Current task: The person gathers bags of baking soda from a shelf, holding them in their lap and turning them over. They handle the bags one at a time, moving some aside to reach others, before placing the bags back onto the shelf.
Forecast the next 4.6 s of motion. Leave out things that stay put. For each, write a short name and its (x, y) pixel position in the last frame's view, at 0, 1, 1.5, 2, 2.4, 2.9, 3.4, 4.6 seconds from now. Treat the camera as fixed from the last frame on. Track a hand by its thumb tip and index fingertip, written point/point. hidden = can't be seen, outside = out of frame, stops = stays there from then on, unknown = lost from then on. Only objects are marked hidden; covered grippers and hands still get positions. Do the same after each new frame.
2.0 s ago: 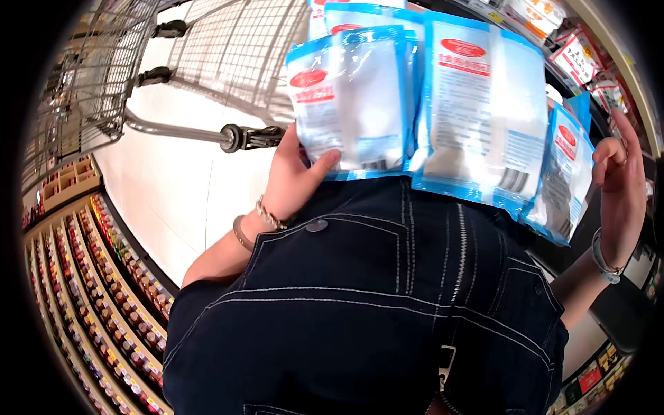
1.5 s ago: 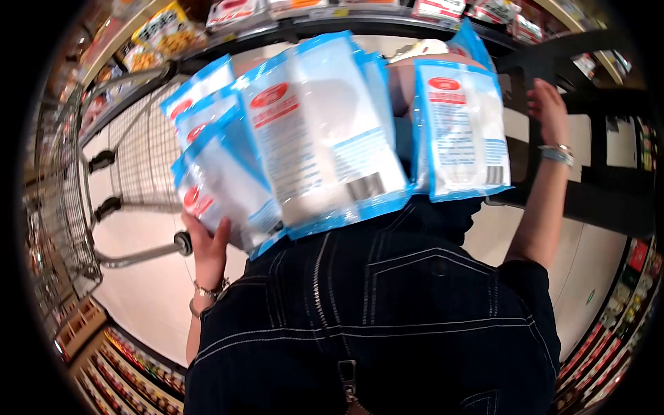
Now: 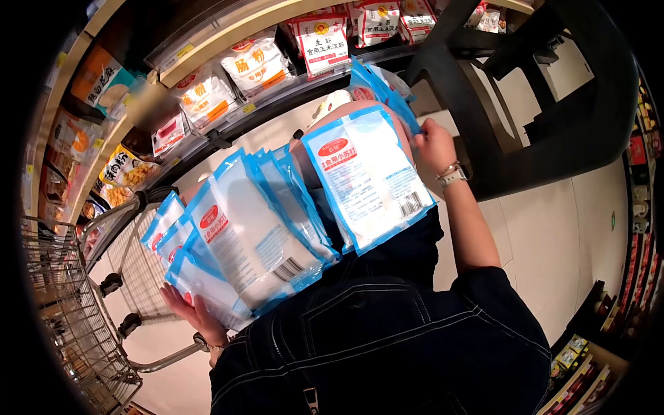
blue and white baking soda bag: (205, 290) (208, 295) (207, 296) (198, 312) stops
blue and white baking soda bag: (399, 104) (556, 105) (521, 98) (479, 117) (373, 150) (181, 283) (198, 313) (212, 311)
left hand: (192, 296)/(162, 287) (188, 295)/(161, 280) (182, 298)/(158, 283) (155, 291)/(145, 272) (164, 282)/(160, 247) (153, 317)/(155, 294) (192, 328)/(190, 318) (202, 320)/(198, 308)
right hand: (419, 136)/(423, 131) (590, 40)/(578, 21) (539, 5)/outside outside (286, 27)/(251, 30) (167, 186)/(161, 186) (270, 133)/(252, 120) (337, 97)/(313, 88)

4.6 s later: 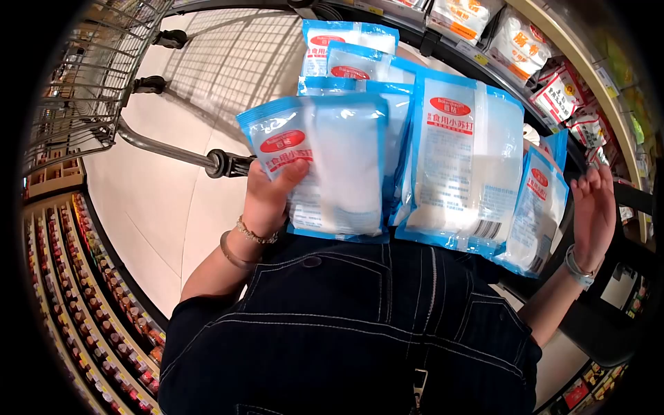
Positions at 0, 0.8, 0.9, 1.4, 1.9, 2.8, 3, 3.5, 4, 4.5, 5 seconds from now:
blue and white baking soda bag: (327, 164) (305, 122) (300, 119) (294, 164) (275, 140) (276, 155) (233, 131) (246, 126) (242, 152) (156, 138) (222, 51)
blue and white baking soda bag: (368, 67) (342, 62) (337, 57) (352, 99) (318, 90) (310, 122) (291, 97) (285, 83) (285, 115) (210, 111) (241, 51)
blue and white baking soda bag: (344, 41) (344, 41) (344, 41) (344, 41) (344, 41) (337, 72) (307, 71) (288, 75) (293, 98) (213, 97) (252, 52)
left hand: (304, 161)/(306, 143) (329, 130)/(329, 112) (329, 125)/(329, 107) (330, 183)/(329, 159) (316, 147)/(308, 124) (320, 165)/(306, 151) (299, 142)/(292, 124) (318, 132)/(308, 105) (315, 133)/(288, 69) (235, 125)/(226, 104) (203, 50)/(204, 47)
right hand: (605, 188)/(598, 161) (365, 69)/(368, 67) (364, 70)/(369, 71) (365, 66)/(376, 70) (336, 90)/(347, 89) (346, 34)/(346, 18) (328, 50)/(325, 53) (323, 134)/(318, 78) (339, 124)/(333, 118) (255, 86)/(225, 56) (523, 14)/outside

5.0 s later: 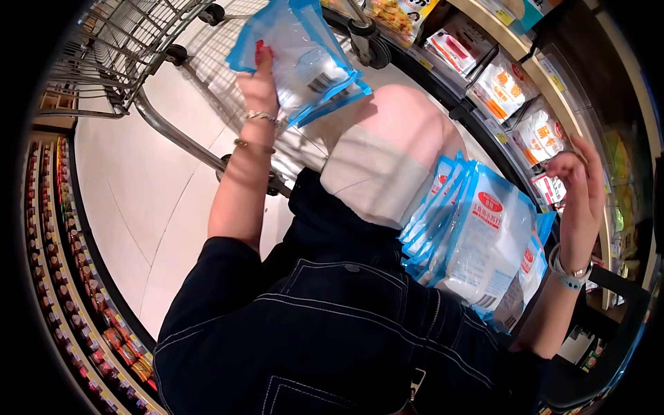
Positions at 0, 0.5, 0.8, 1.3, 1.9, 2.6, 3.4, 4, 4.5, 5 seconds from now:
blue and white baking soda bag: (294, 62) (332, 85) (340, 101) (359, 91) stops
blue and white baking soda bag: (306, 67) (334, 77) (334, 73) (341, 69) stops
blue and white baking soda bag: (316, 73) (334, 69) (319, 59) stops
blue and white baking soda bag: hidden hidden hidden hidden hidden hidden (539, 240) (614, 314) (594, 302) (592, 292)
blue and white baking soda bag: hidden hidden hidden hidden hidden hidden hidden (599, 324) (600, 318) (597, 299)
left hand: (265, 49)/(265, 44) (318, 71)/(315, 73) (333, 84)/(306, 72) (352, 151)/(356, 130) (461, 172)/(480, 152) (485, 304)/(512, 278) (485, 302)/(513, 275) (565, 254)/(575, 246) (575, 289)/(578, 281) (589, 303)/(580, 294)
right hand: (577, 165)/(569, 136) (553, 198)/(554, 169) (481, 234)/(500, 194) (449, 280)/(473, 229) (472, 284)/(493, 251) (536, 248)/(542, 245) (540, 251)/(540, 254) unknown

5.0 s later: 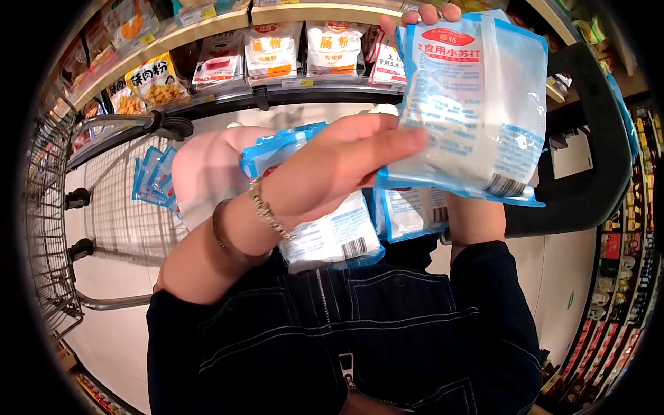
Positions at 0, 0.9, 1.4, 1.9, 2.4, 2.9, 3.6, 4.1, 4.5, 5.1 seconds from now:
blue and white baking soda bag: (469, 109) (113, 201) (156, 219) (176, 212) stops
blue and white baking soda bag: (479, 109) (472, 87) (480, 106) (306, 190) (322, 191) (325, 184) stops
blue and white baking soda bag: hidden hidden hidden hidden hidden (414, 105) (471, 100) (554, 136) (512, 100) (479, 88)
blue and white baking soda bag: hidden hidden hidden hidden hidden hidden (477, 91) (563, 150) (505, 172) (475, 163)
left hand: (422, 135)/(431, 132) (130, 230)/(136, 209) (182, 236)/(175, 231) (182, 212)/(158, 208) (291, 256)/(294, 201) (344, 240)/(366, 200) (345, 233)/(351, 180) (394, 200)/(417, 179) (466, 115)/(455, 103) (445, 66)/(436, 84)
right hand: (476, 14)/(447, 2) (465, 25)/(444, 23) (476, 33)/(462, 35) (308, 149)/(270, 112) (339, 134)/(332, 100) (412, 122)/(420, 109) (508, 102)/(505, 89) (566, 70)/(568, 71) (517, 27)/(505, 26) (495, 34)/(457, 9)

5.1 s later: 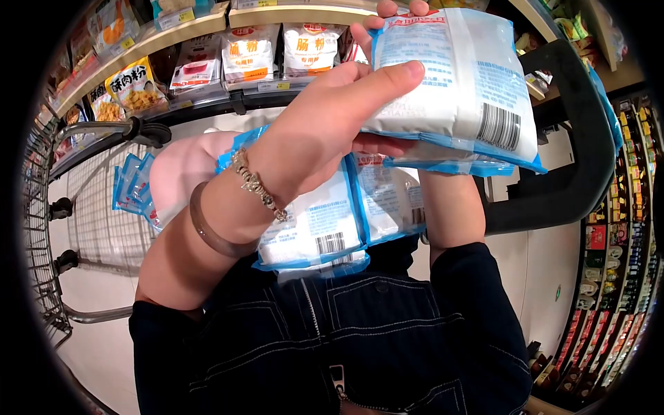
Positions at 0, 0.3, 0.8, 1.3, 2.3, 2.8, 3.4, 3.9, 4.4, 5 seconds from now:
small stack of baking soda bags: (392, 199) (392, 199) (392, 199) (392, 199) (392, 199) (392, 199) (392, 199) (388, 185) (431, 171) (434, 153)
blue and white baking soda bag: (454, 85) (443, 94) (429, 242) (258, 167) (281, 191) stops
blue and white baking soda bag: (451, 161) (441, 172) (449, 209) (454, 245) (275, 281) (85, 176) (137, 189) stops
left hand: (416, 62)/(410, 82) (398, 94)/(401, 88) (302, 322)/(292, 259) (264, 238)/(236, 211) (292, 329)/(291, 255) (92, 193)/(94, 184) (154, 215)/(148, 224) (144, 169)/(132, 155) (189, 160)/(183, 136) (192, 171)/(191, 149)
right hand: (471, 29)/(432, 5) (452, 36)/(404, 15) (478, 137)/(427, 125) (465, 156)/(440, 170) (319, 92)/(226, 107) (444, 97)/(418, 76) (396, 167)/(421, 140) (409, 153)/(404, 163) (462, 154)/(454, 152) (447, 135)/(453, 139)

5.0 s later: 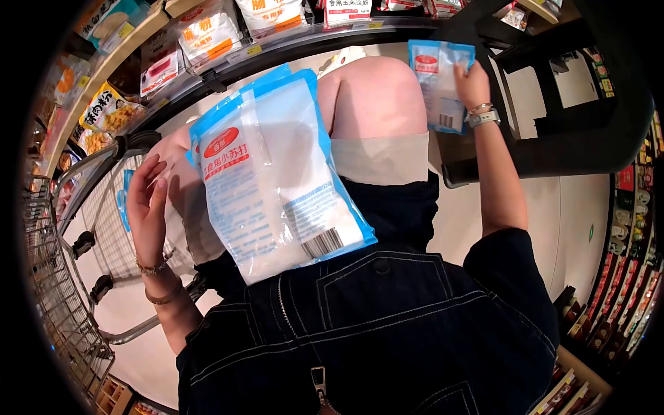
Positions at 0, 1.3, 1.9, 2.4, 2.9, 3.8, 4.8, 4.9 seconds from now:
blue and white baking soda bag: (275, 176) (284, 173) (283, 178) (158, 216) (193, 220) (194, 276) (194, 220) (164, 240)
stack of blue and white baking soda bags: hidden (229, 182) (227, 173) (160, 209) (199, 209) (180, 224) (319, 122) (305, 107)
left hand: (162, 180)/(156, 158) (213, 215)/(238, 195) (268, 274)/(232, 189) (144, 272)/(144, 224) (171, 257)/(178, 213) (154, 288)/(169, 235) (190, 226)/(146, 204) (191, 276)/(154, 188)
right hand: (454, 64)/(463, 67) (293, 185)/(299, 130) (303, 239)/(306, 154) (158, 253)/(151, 174) (190, 245)/(200, 170) (199, 272)/(184, 252) (380, 78)/(330, 74) (371, 75)/(321, 71)

